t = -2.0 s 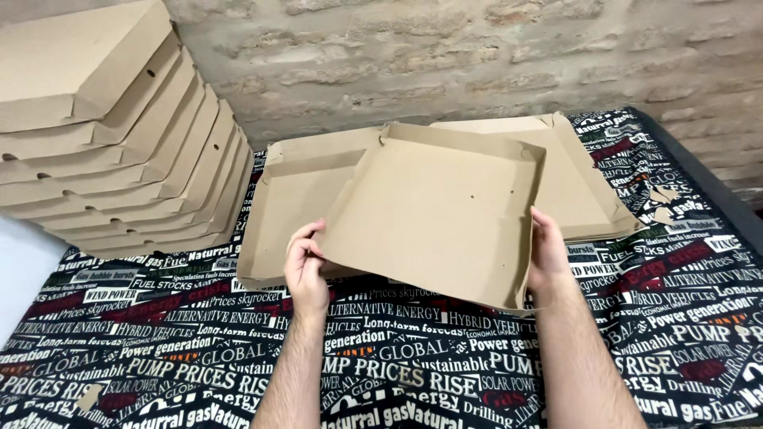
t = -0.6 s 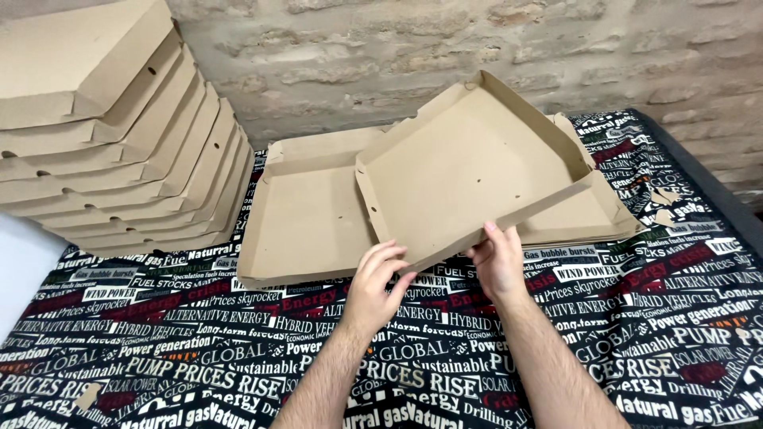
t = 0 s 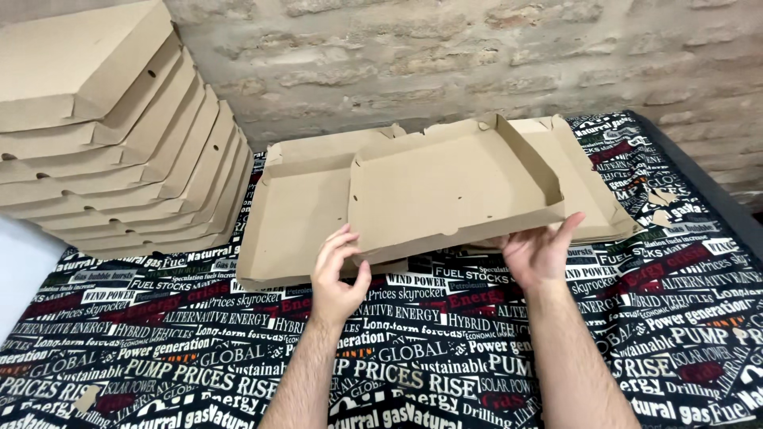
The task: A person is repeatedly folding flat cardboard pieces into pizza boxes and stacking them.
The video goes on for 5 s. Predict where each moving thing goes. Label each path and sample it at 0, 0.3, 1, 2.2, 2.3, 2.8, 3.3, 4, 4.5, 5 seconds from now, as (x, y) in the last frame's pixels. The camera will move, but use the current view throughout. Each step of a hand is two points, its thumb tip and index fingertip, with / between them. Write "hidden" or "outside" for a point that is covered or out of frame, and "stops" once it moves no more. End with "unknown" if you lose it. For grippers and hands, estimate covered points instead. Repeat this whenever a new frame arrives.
cardboard pizza box lid: (453, 191) (469, 182) (525, 136) (298, 176) (298, 182) (318, 217) (326, 218) (336, 215) (330, 226) (321, 221)
left hand: (367, 258)/(362, 253) (419, 279)/(416, 271) (267, 292)/(249, 270) (280, 296)/(271, 291) (279, 296)/(270, 291) (270, 295)/(237, 270) (280, 299)/(267, 267) (281, 305)/(269, 273) (256, 285)/(251, 279) (304, 274)/(288, 275)
right hand: (589, 210)/(528, 190) (496, 221)/(501, 210) (568, 197)/(579, 213) (324, 190)/(329, 170) (319, 200)/(327, 180) (332, 272)/(318, 253) (377, 245)/(377, 227) (437, 242)/(438, 246) (414, 258)/(422, 269) (410, 270)/(420, 281)

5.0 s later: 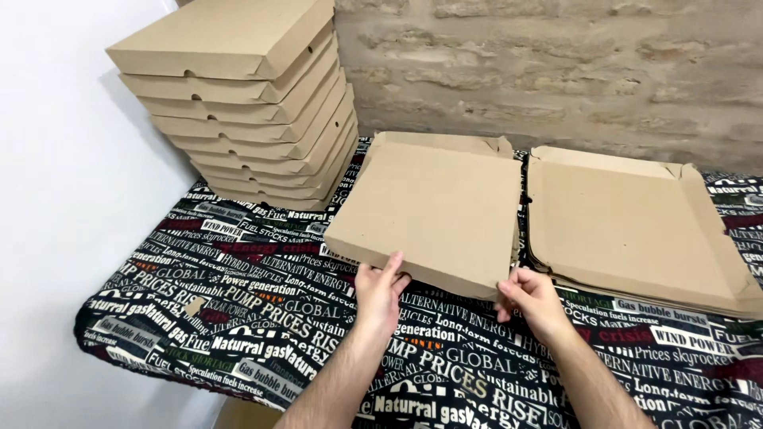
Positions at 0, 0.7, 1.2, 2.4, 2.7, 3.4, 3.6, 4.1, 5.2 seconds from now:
cardboard pizza box lid: (429, 212) (236, 286) (209, 257) (220, 255) stops
cardboard pizza box base tray: hidden (434, 192) (434, 192) (434, 192) (434, 192) (435, 188) (439, 179) (496, 239) (527, 248)
left hand: (399, 256)/(378, 254) (162, 337)/(162, 335) (153, 300)/(156, 301) (453, 260)/(452, 250) (446, 250)/(447, 246) (458, 241)/(458, 241) (456, 222)/(455, 220) (505, 320)/(471, 300) (403, 221)/(423, 227)
right hand: (500, 282)/(507, 296) (494, 290)/(494, 296) (491, 288)/(491, 295) (490, 297)/(492, 299) (491, 295)/(494, 297) (495, 296)/(497, 299) (508, 282)/(508, 287) (561, 249)/(534, 251) (652, 252)/(607, 232)

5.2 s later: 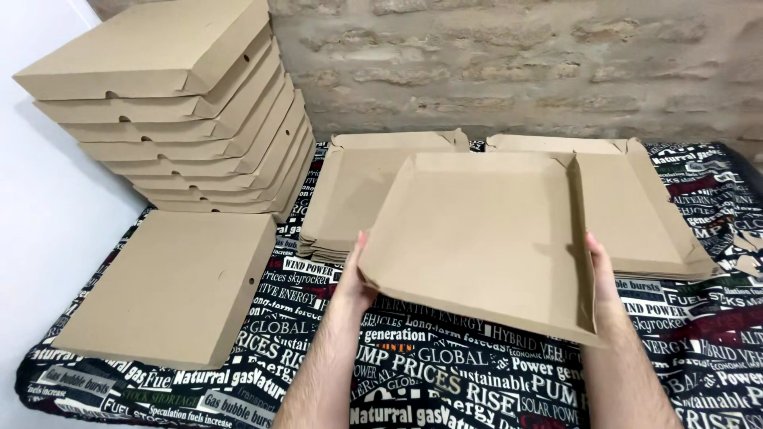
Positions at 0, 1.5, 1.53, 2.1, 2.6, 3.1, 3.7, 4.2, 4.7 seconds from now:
cardboard pizza box base tray: (479, 241) (493, 208) (495, 208) (506, 205) (505, 201) (509, 196) (487, 235) (484, 231) (462, 203)
left hand: (359, 227)/(383, 230) (453, 293)/(431, 251) (455, 295)/(434, 254) (454, 281)/(453, 278) (446, 276)/(443, 277) (458, 281)/(451, 273) (384, 237)/(388, 236) (381, 240)/(383, 235) (436, 270)/(417, 245)
right hand: (595, 232)/(555, 215) (527, 240)/(526, 243) (528, 240)/(527, 243) (530, 240)/(525, 242) (522, 243)/(521, 242) (525, 240)/(526, 243) (568, 223)/(566, 219) (620, 227)/(571, 227) (520, 249)/(524, 244)

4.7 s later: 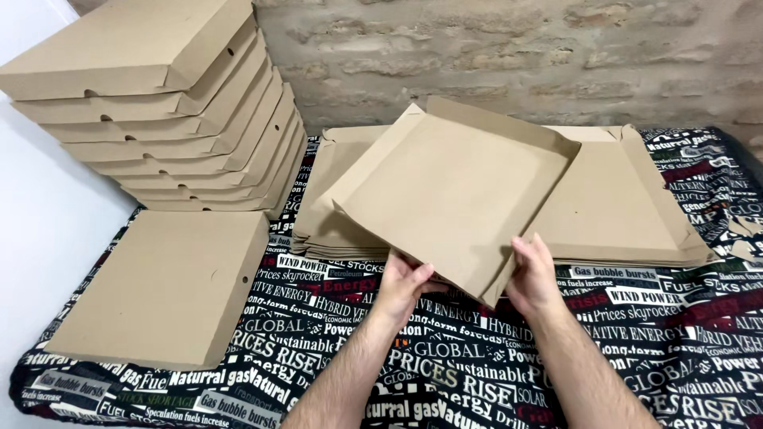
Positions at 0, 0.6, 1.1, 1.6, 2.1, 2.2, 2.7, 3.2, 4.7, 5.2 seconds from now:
cardboard pizza box base tray: (455, 197) (483, 236) (465, 211) (502, 193) (502, 192) (503, 189) (509, 187) (507, 185) (401, 218) (401, 218)
left hand: (430, 265)/(411, 240) (370, 243)/(381, 234) (375, 239)/(382, 229) (436, 276)/(417, 234) (436, 268)/(422, 246) (438, 271)/(425, 247) (435, 265)/(427, 255) (430, 264)/(424, 263) (460, 294)/(460, 272) (479, 301)/(479, 297)
right hand: (515, 241)/(519, 236) (590, 230)/(566, 229) (524, 243)/(520, 220) (536, 235)/(529, 225) (529, 239)/(525, 227) (524, 239)/(522, 226) (534, 238)/(530, 225) (527, 237)/(529, 226) (552, 259)/(561, 246) (529, 253)/(533, 243)

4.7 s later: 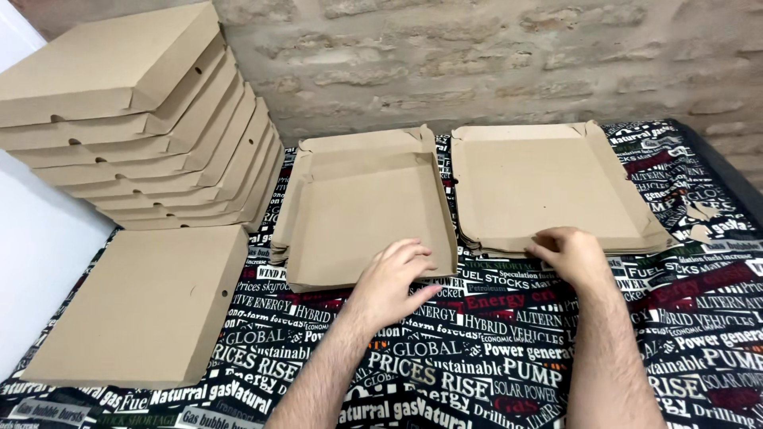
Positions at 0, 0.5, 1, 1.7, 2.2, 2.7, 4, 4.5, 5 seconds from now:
cardboard pizza box lid: (546, 188) (546, 188) (523, 184) (516, 176) (516, 195) (558, 184) hidden (443, 176) (467, 154)
left hand: (436, 291)/(435, 269) (455, 297)/(455, 293) (453, 295)/(451, 291) (451, 293)/(449, 292) (482, 233)/(478, 216) (482, 222)/(479, 221) (445, 230)/(436, 217) (358, 250)/(347, 243) (458, 273)/(446, 251)
right hand: (527, 251)/(535, 239) (506, 247)/(508, 238) (498, 252)/(501, 238) (526, 220)/(528, 216) (539, 226)/(548, 216) (533, 225)/(545, 221) (521, 240)/(534, 257) (587, 216)/(585, 223) (553, 215)/(547, 208)

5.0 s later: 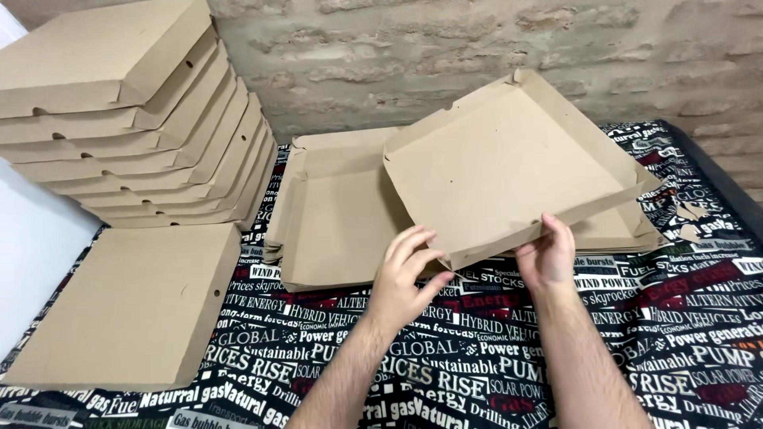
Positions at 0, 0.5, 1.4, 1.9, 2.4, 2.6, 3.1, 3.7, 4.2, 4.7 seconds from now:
cardboard pizza box lid: (507, 167) (512, 162) (448, 195) (466, 197) (488, 179) (490, 180) (495, 170) (492, 187) (480, 191) (485, 185)
left hand: (456, 275)/(444, 253) (451, 259)/(448, 258) (332, 236)/(337, 224) (336, 238)/(330, 230) (432, 276)/(427, 274) (429, 274)/(425, 271) (419, 264)/(422, 255) (396, 275)/(387, 265) (385, 261)/(353, 226) (429, 274)/(424, 270)
right hand: (548, 216)/(542, 210) (537, 222)/(534, 212) (590, 215)/(544, 199) (556, 215)/(535, 215) (522, 230)/(515, 221) (521, 231)/(513, 223) (510, 240)/(512, 228) (616, 217)/(562, 196) (577, 214)/(564, 215) (524, 223)/(522, 219)

